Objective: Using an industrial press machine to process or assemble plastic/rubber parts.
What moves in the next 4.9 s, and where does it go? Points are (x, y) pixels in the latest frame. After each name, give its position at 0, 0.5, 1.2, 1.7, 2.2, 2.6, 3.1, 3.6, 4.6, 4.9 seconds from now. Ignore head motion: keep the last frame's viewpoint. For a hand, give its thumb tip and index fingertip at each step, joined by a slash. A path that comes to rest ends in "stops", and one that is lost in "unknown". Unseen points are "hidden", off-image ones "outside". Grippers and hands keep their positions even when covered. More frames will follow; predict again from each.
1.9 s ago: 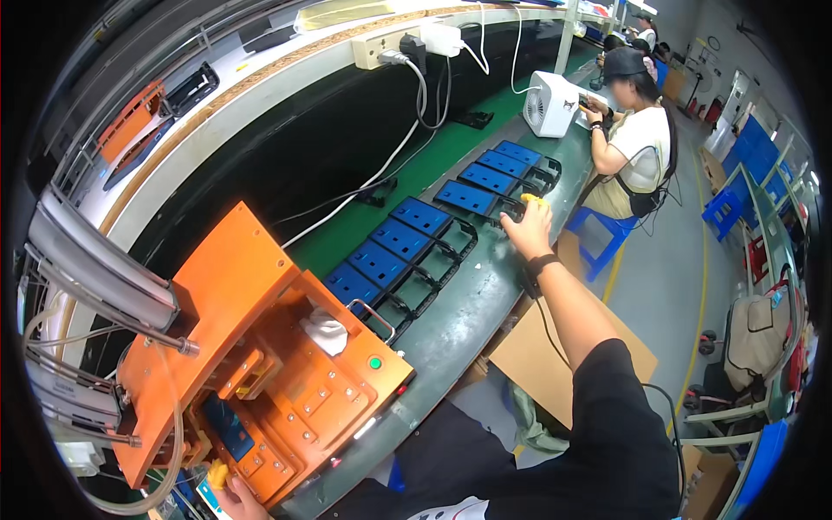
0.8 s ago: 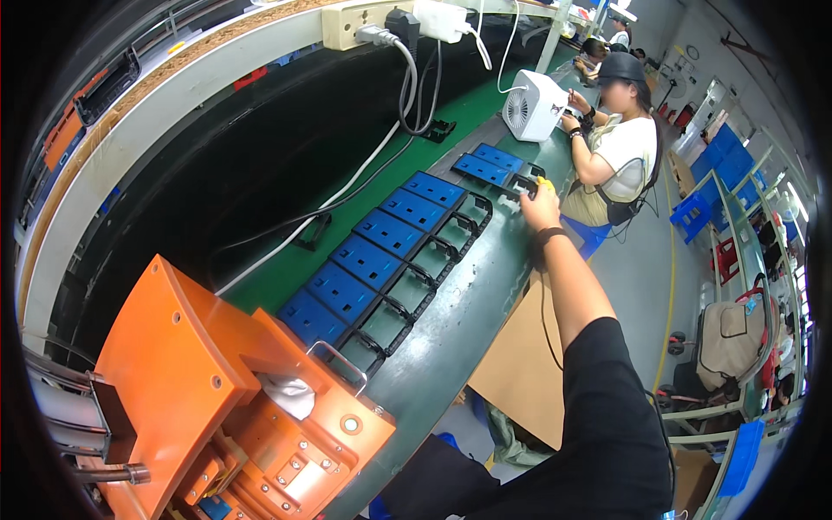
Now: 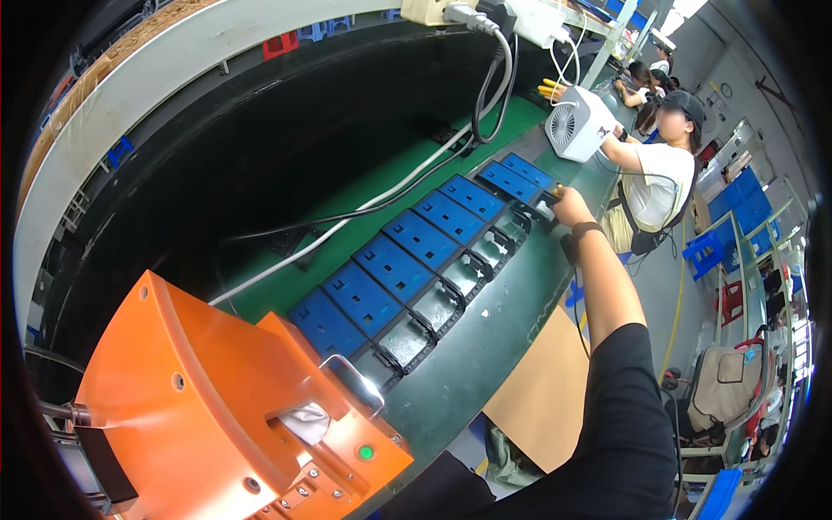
blue panel with black handle frame: (512, 185) (496, 184) stops
blue panel with black handle frame: (530, 173) (510, 169) stops
black plastic housing with handle: hidden hidden hidden outside outside outside outside outside (502, 400) (462, 361)
blue adhesive film: hidden hidden hidden outside outside outside outside hidden (206, 486) (199, 467)
right hand: (556, 207)/(555, 196) (523, 185)/(524, 170) (399, 300)/(389, 291) outside outside outside outside outside (582, 351)/(570, 354) (523, 318)/(514, 326)

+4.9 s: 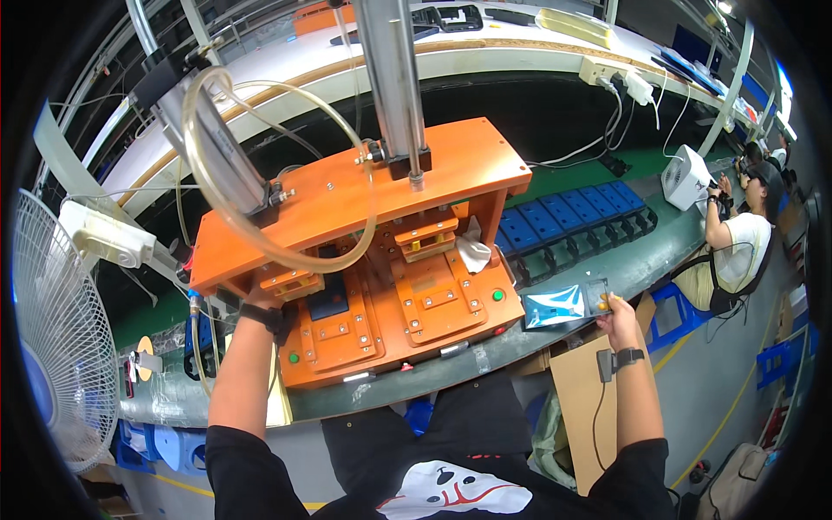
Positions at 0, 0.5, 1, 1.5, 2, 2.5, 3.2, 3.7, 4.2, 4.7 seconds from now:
black plastic housing with handle: hidden hidden hidden (464, 385) (325, 303) (331, 310) stops
blue adhesive film: (249, 345) (249, 345) (249, 345) (249, 345) (253, 350) (247, 374) (266, 418) (323, 414) (378, 428) (363, 427)
yellow backing sheet: (253, 375) (253, 375) (253, 375) (259, 379) (257, 382) (257, 397) (293, 437) (394, 414) (554, 455) hidden
left hand: (296, 273)/(292, 262) (292, 285)/(289, 275) (291, 378)/(285, 365) (294, 419)/(277, 405) (277, 416)/(275, 412) (275, 437)/(269, 431) (312, 456)/(293, 439) (279, 431)/(280, 416) (334, 428)/(330, 419) (330, 425)/(327, 413)
right hand: (611, 293)/(604, 299) (534, 232)/(535, 219) (505, 200)/(503, 187) (539, 423)/(542, 403) (343, 357)/(333, 341) (308, 409)/(296, 373) (310, 440)/(315, 435) (429, 419)/(430, 418) (549, 466)/(540, 468) (550, 393)/(552, 387)

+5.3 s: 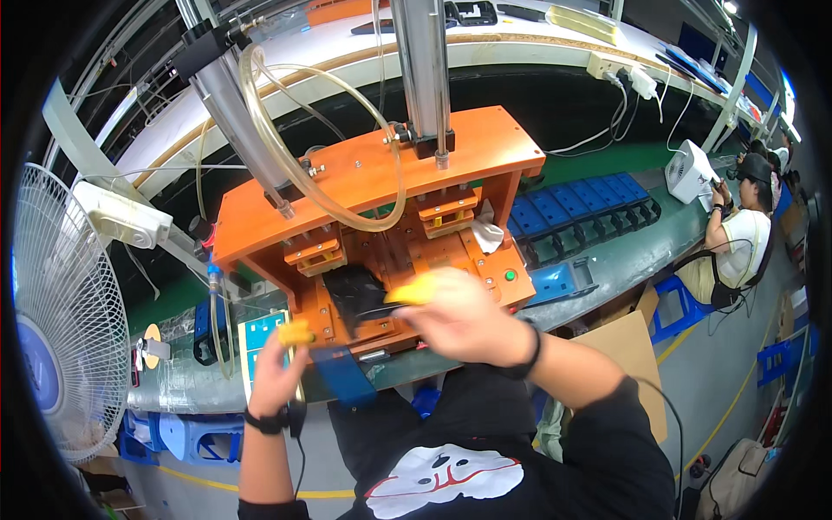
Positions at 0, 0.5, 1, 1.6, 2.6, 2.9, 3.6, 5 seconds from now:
black plastic housing with handle: (356, 295) (636, 273) (615, 260) (616, 253) stops
black plastic housing with handle: hidden hidden hidden hidden (517, 335) (343, 317) (332, 289) (339, 299)
blue adhesive film: (345, 376) (331, 287) hidden hidden (350, 282) hidden hidden hidden
blue adhesive film: (270, 392) (270, 392) (270, 392) (270, 392) (270, 392) (270, 392) (282, 393) (280, 439)
left hand: (309, 353)/(311, 337) (306, 263)/(306, 251) unknown
right hand: (418, 317)/(413, 306) (680, 282)/(672, 281) (653, 255)/(653, 262) (506, 206)/(503, 186) (588, 376)/(581, 361) (410, 384)/(384, 374) (358, 342)/(356, 298) (358, 384)/(348, 366)

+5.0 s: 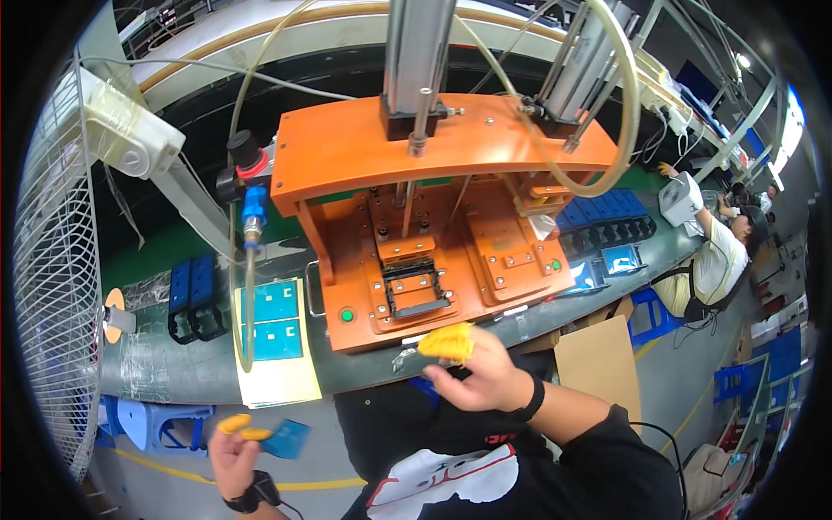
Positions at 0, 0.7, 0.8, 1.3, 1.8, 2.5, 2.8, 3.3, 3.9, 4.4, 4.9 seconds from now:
black plastic housing with handle: (410, 270) (441, 258) (502, 287) (629, 294) (669, 304) (665, 258) (661, 246) stops
blue adhesive film: (286, 438) (389, 340) (393, 326) (369, 241) (363, 240) (405, 245) stops
left hand: (251, 443)/(241, 416) (357, 324)/(355, 285) (362, 295)/(363, 263) (334, 216)/(328, 207) (327, 210)/(336, 175) (363, 284)/(338, 259) (329, 287)/(320, 263) (348, 292)/(340, 265) (359, 302)/(343, 271) (400, 271)/(381, 264) (418, 261)/(396, 253)
right hand: (425, 372)/(421, 351) (471, 311)/(471, 299) (541, 319)/(537, 309) (660, 344)/(652, 337) (664, 340)/(659, 334) (665, 273)/(650, 272) (653, 262)/(642, 275) (642, 263)/(651, 276) (634, 294)/(627, 295) (429, 376)/(430, 372) (375, 368)/(378, 363)

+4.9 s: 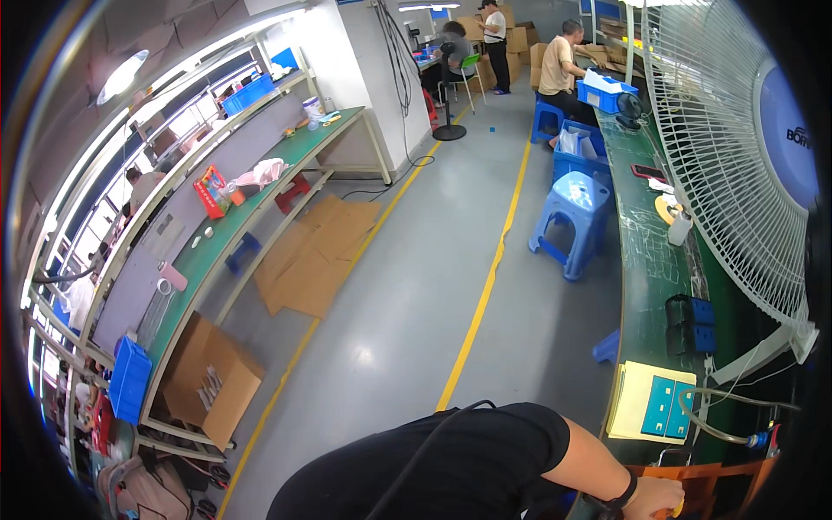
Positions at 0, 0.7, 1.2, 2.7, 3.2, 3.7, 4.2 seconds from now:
left hand: outside outside outside outside/(668, 508) outside/(668, 509) (620, 499)/(673, 485) (643, 499)/(672, 476)
right hand: (573, 467)/(571, 468) (584, 465)/(580, 467) (586, 467)/(582, 469) (564, 511)/(556, 508) outside unknown

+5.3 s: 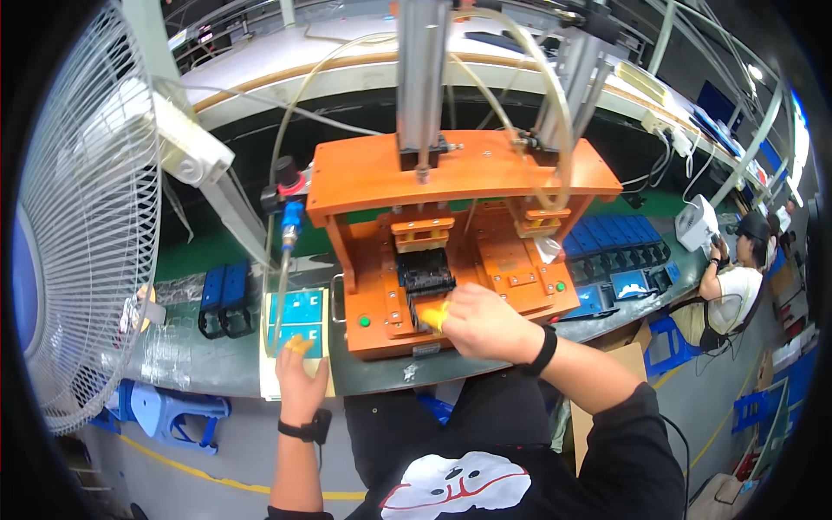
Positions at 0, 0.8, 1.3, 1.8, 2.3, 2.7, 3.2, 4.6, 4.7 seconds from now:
black plastic housing with handle: (425, 277) (422, 281) (422, 281) (422, 281) (422, 281) (452, 281) (631, 308) (619, 68) (619, 68)
blue adhesive film: (296, 341) (292, 337) (286, 337) (175, 343) (339, 414) (390, 339) (391, 261) (387, 277) (387, 277)
left hand: (324, 364)/(311, 345) (313, 343)/(302, 329) (293, 337)/(288, 329) (159, 345)/(162, 340) (301, 406)/(306, 390) (366, 322)/(374, 306) (373, 238)/(372, 218) (352, 318)/(344, 295) (337, 317)/(331, 296)
right hand: (448, 330)/(436, 323) (365, 374)/(362, 342) (326, 406)/(323, 382) (334, 419)/(321, 392) (440, 336)/(438, 312) (497, 319)/(497, 305) (676, 355)/(672, 345) (631, 118)/(622, 125) (619, 203)/(606, 206)

